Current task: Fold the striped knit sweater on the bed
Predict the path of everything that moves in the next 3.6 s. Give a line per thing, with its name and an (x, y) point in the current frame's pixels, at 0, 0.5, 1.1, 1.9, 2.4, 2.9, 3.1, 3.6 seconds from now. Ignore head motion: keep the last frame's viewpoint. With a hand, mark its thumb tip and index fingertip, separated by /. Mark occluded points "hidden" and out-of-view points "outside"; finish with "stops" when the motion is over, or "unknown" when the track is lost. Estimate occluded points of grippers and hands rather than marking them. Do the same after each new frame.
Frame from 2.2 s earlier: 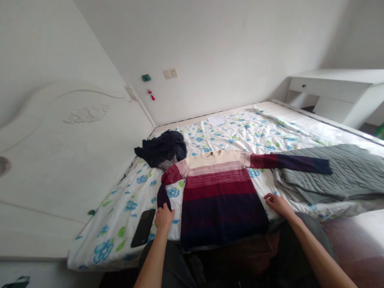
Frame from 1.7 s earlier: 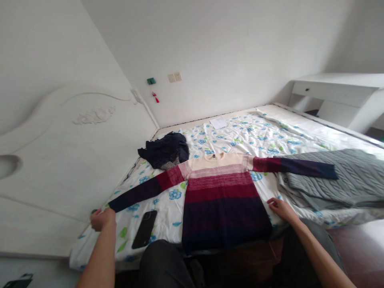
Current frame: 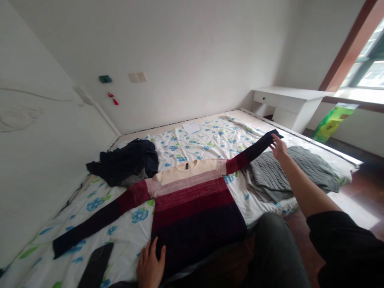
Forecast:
left hand: (160, 247)/(156, 238) (160, 246)/(156, 238) (155, 261)/(155, 249) (226, 285)/(230, 267) (187, 205)/(187, 196) (163, 221)/(157, 213) (163, 222)/(157, 215) (166, 223)/(159, 215)
right hand: (273, 140)/(271, 136) (278, 167)/(278, 166) (238, 213)/(235, 203) (207, 200)/(206, 190) outside/(173, 266) (253, 176)/(253, 173) (267, 171)/(267, 167) (220, 155)/(221, 149)

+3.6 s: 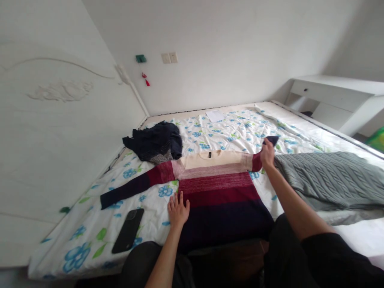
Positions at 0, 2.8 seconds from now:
left hand: (187, 201)/(181, 192) (195, 189)/(194, 184)
right hand: (251, 146)/(251, 139) (253, 174)/(255, 176)

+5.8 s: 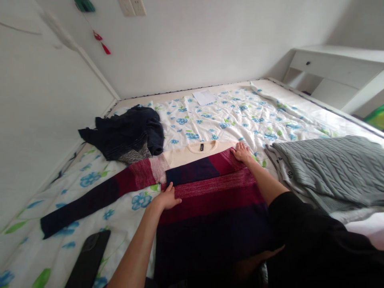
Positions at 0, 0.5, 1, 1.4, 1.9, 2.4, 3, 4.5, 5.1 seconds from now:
left hand: (180, 200)/(175, 188) (181, 201)/(176, 189) (183, 202)/(176, 189) (182, 203)/(176, 189) (183, 201)/(177, 190) (180, 200)/(177, 184) (182, 200)/(177, 184) (182, 200)/(178, 184) (179, 211)/(173, 192)
right hand: (231, 148)/(238, 143) (219, 152)/(220, 145) (236, 139)/(241, 136) (231, 156)/(234, 148) (237, 154)/(241, 147) (184, 176)/(183, 165) (220, 161)/(221, 152) (238, 156)/(241, 147) (250, 181)/(250, 168)

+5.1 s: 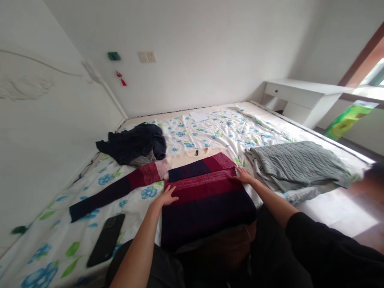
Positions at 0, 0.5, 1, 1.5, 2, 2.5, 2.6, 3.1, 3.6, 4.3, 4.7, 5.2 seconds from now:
left hand: (178, 198)/(174, 186) (174, 211)/(168, 202) (176, 212)/(169, 203) (174, 213)/(168, 203) (174, 212)/(168, 203) (174, 212)/(168, 203) (174, 212)/(168, 203) (174, 213)/(168, 204) (175, 214)/(168, 204) (156, 205)/(156, 206) (125, 197)/(128, 198) (112, 194)/(117, 193)
right hand: (233, 176)/(234, 167) (237, 184)/(245, 187) (238, 178)/(244, 181) (235, 172)/(236, 172) (235, 170)/(236, 162) (224, 174)/(229, 166) (224, 174)/(230, 166) (227, 179)/(231, 171) (232, 187)/(234, 177) (238, 206)/(239, 193) (234, 200)/(237, 195) (222, 184)/(222, 176)

